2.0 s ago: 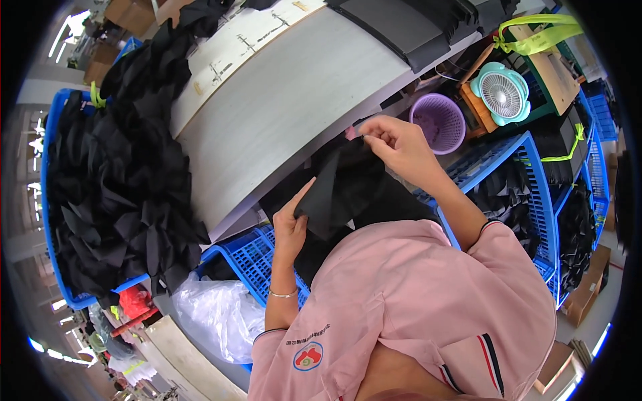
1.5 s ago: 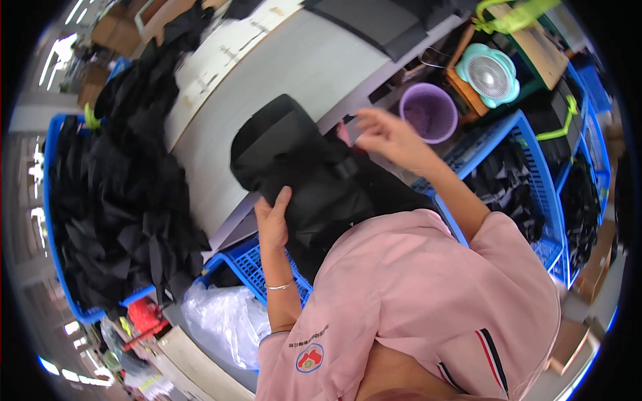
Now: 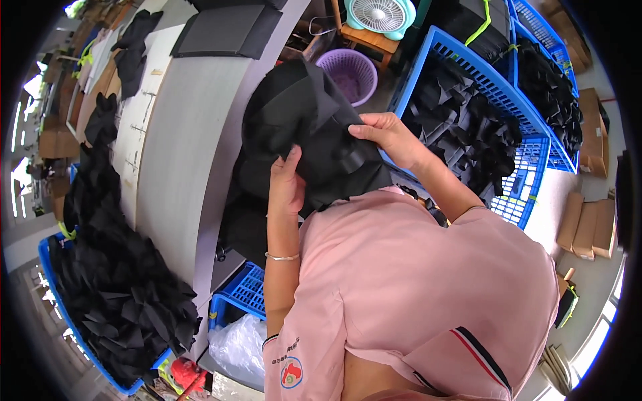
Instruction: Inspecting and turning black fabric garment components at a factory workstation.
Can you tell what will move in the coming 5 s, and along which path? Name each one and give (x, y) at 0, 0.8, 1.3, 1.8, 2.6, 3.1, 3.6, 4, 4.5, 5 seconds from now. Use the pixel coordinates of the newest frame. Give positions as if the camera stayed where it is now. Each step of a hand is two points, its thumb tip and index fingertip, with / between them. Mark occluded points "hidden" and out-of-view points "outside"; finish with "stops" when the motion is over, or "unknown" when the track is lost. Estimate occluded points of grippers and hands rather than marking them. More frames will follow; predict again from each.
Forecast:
black fabric sleeve with strap: (313, 135) (286, 143) (308, 134) (477, 106) hidden hidden hidden hidden hidden hidden
black fabric sleeve with strap: hidden hidden hidden hidden hidden (116, 209) (169, 184) (168, 175) (183, 140) (243, 157)
left hand: (296, 145)/(306, 139) (260, 161)/(266, 149) (275, 155)/(286, 144) (276, 177)/(289, 169) (174, 226)/(167, 224) (152, 222)/(144, 223) (194, 198)/(173, 194) (187, 171)/(181, 168) (222, 174)/(222, 167) (212, 163)/(201, 158)
right hand: (357, 131)/(346, 125) (355, 140)/(361, 131) (353, 151)/(346, 132) (484, 129)/(484, 127) (300, 133)/(293, 121) (262, 160)/(253, 154) (221, 170)/(212, 170) (209, 177)/(198, 178) (185, 165)/(183, 164) (191, 137)/(187, 134)

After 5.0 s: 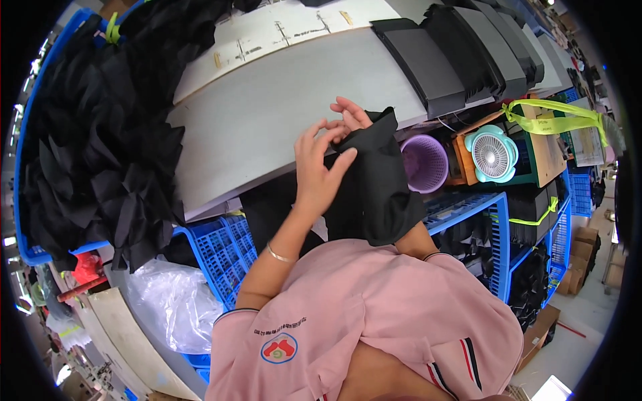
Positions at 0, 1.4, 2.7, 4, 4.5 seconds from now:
black fabric sleeve with strap: (376, 180) (317, 144) (350, 244) (274, 184) (262, 185)
left hand: (354, 159)/(347, 142) (281, 116)/(291, 120) (335, 228)/(357, 220) (310, 182)/(305, 156) (274, 181)/(277, 161)
right hand: (350, 113)/(340, 102) (314, 162)/(306, 153) (275, 214)/(287, 223) (333, 145)/(331, 122) (332, 196)/(331, 189)

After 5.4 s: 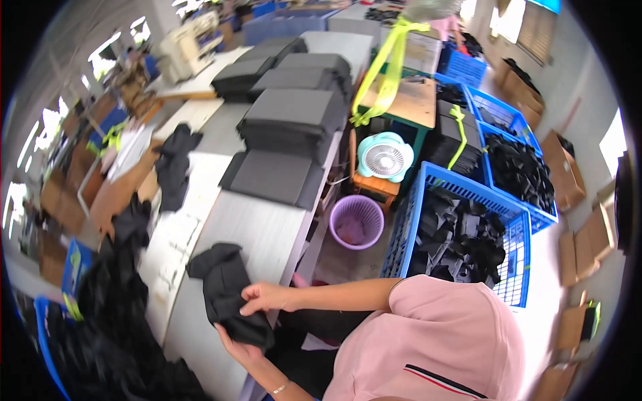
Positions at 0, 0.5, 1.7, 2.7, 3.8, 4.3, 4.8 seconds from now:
black fabric sleeve with strap: (229, 293) (237, 287) (209, 293) (213, 298) (213, 298) (212, 297) (214, 283)
flat black foam pad: hidden hidden (266, 185) (269, 177) (293, 311) (295, 313) (261, 308)
left hand: (215, 326)/(225, 308) (236, 314)/(232, 301) (251, 307)/(231, 311) (266, 320)/(249, 319) (300, 311)/(291, 303) (237, 320)/(231, 312) (248, 316)/(243, 305)
right hand: (244, 312)/(240, 305) (259, 291)/(245, 286) (248, 282)/(247, 272) (281, 188)/(285, 184) (331, 308)/(318, 294) (320, 304)/(308, 295) (296, 310)/(278, 295)

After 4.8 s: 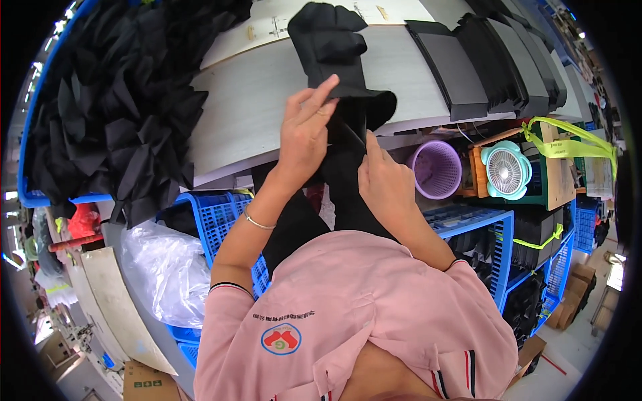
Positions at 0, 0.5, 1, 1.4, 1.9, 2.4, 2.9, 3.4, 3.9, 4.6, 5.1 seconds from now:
black fabric sleeve with strap: (336, 62) (368, 99) (366, 106) (358, 111) (350, 116) (350, 109) (339, 103) (339, 91) (342, 98) (329, 156) (339, 192)
left hand: (328, 118)/(339, 105) (359, 186)/(342, 138) (346, 163)/(359, 127) (339, 159)/(353, 119) (345, 167)/(345, 123) (338, 182)/(329, 127) (308, 159)/(307, 143) (334, 163)/(339, 154) (346, 172)/(348, 162) (308, 163)/(320, 156) (311, 182)/(323, 176)
right hand: (363, 162)/(368, 135) (383, 119)/(372, 105) (388, 121)/(373, 109) (380, 128)/(364, 118) (374, 134)/(357, 123) (363, 133)/(354, 124) (330, 159)/(324, 147) (322, 160)/(320, 146) (326, 158)/(325, 152) (375, 181)/(374, 175) (369, 191)/(366, 183)

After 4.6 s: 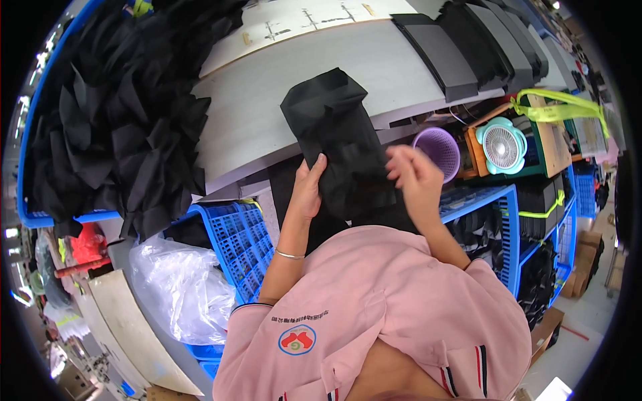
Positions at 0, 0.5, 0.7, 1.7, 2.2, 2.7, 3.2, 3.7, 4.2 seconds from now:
black fabric sleeve with strap: (341, 145) (357, 177) (356, 174) (463, 217) hidden hidden hidden hidden hidden
left hand: (321, 154)/(331, 147) (327, 172)/(338, 165) (323, 163)/(338, 155) (432, 185)/(429, 185) (566, 299)/(584, 282) (338, 161)/(339, 162) (215, 73)/(206, 66) (306, 124)/(292, 110) (341, 106)/(337, 100)
right hand: (391, 161)/(388, 156) (386, 172)/(381, 165) (374, 164)/(368, 163) (480, 215)/(479, 213) (477, 226)/(483, 230) (442, 197)/(452, 191) (422, 171)/(430, 160) (363, 136)/(365, 112) (360, 125)/(353, 109)

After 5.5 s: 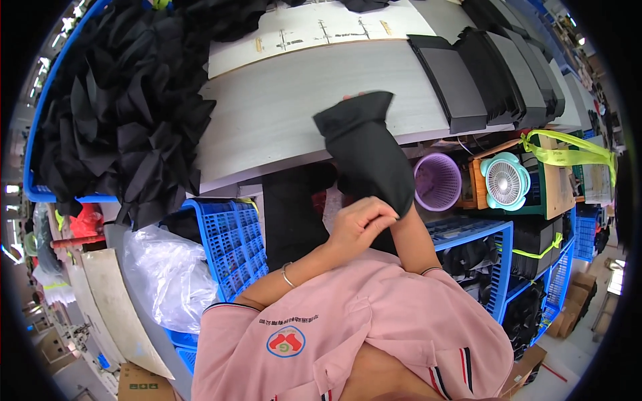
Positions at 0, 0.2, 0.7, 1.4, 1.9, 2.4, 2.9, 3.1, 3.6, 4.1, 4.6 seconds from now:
black fabric sleeve: (368, 150) (388, 163) (384, 180) (388, 141) (312, 158) (351, 171) (327, 191) (304, 198) (325, 216) (368, 247) (291, 209)
left hand: (391, 220)/(391, 217) (369, 231)/(370, 229) (359, 162)/(366, 137) (353, 156)/(355, 150) (290, 101)/(286, 106) (348, 146)/(324, 154) (298, 143)/(299, 156) (269, 141)/(273, 157) (297, 160)/(306, 161) (366, 210)/(375, 202) (319, 164)/(303, 138)
right hand: (363, 98)/(360, 88) (380, 103)/(380, 91) (361, 121)/(352, 117) (368, 115)/(372, 101) (341, 219)/(335, 216) (355, 169)/(372, 138) (385, 156)/(376, 160) (409, 153)/(398, 157) (352, 178)/(343, 181) (310, 208)/(309, 213) (353, 179)/(354, 171)

